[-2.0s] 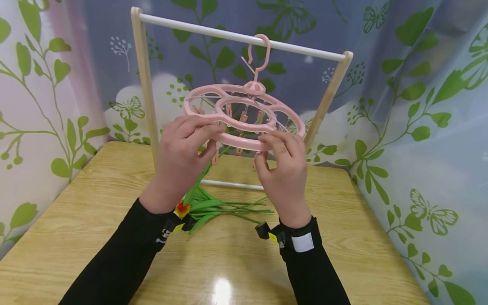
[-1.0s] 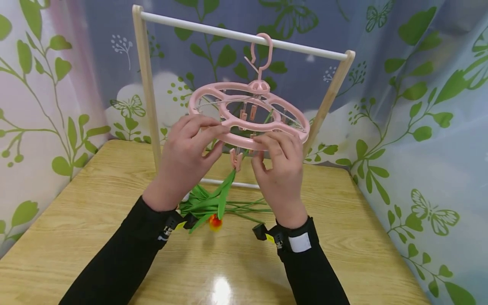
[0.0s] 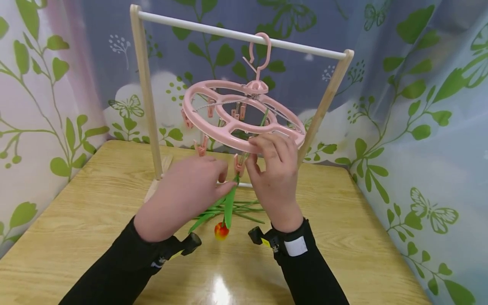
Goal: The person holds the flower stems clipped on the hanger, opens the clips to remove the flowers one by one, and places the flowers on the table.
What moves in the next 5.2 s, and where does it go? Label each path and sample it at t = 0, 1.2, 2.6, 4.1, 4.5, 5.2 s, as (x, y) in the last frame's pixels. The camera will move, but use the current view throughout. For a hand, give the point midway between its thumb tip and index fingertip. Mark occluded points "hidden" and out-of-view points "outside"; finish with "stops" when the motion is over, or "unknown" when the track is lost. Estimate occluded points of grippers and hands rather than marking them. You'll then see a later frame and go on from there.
red and yellow artificial tulip: (231, 197) (214, 209) (213, 180) (223, 184) (220, 176) (214, 180)
left hand: (229, 182) (224, 189) (218, 182) (229, 185) (224, 176) (216, 178)
right hand: (253, 145) (251, 146) (258, 146) (244, 172) (241, 167) (240, 173)

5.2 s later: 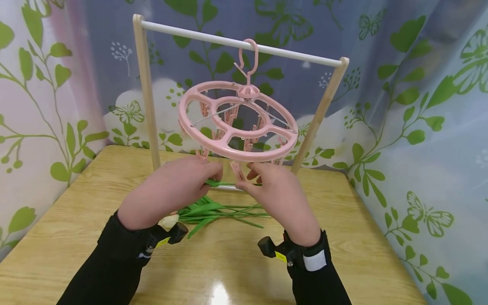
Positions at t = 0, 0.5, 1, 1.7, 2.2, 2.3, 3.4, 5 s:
red and yellow artificial tulip: (213, 183) (212, 179) (214, 184) (217, 186) (217, 187) (217, 187) (219, 190) (220, 198)
left hand: (215, 181) (214, 175) (216, 179) (216, 180) (217, 177) (216, 180) (214, 187) (217, 194)
right hand: (239, 176) (245, 183) (243, 186) (239, 190) (237, 189) (237, 189) (239, 192) (239, 195)

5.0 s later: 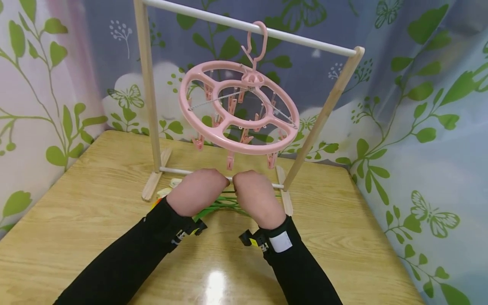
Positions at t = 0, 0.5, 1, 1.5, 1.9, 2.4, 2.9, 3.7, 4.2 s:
red and yellow artificial tulip: (221, 191) (220, 194) (220, 199) (219, 200) (219, 201) (217, 203) (215, 206) (211, 207) hidden
right hand: (241, 189) (241, 189) (239, 191) (238, 191) (237, 192) (237, 193) (235, 195) (236, 198) unknown

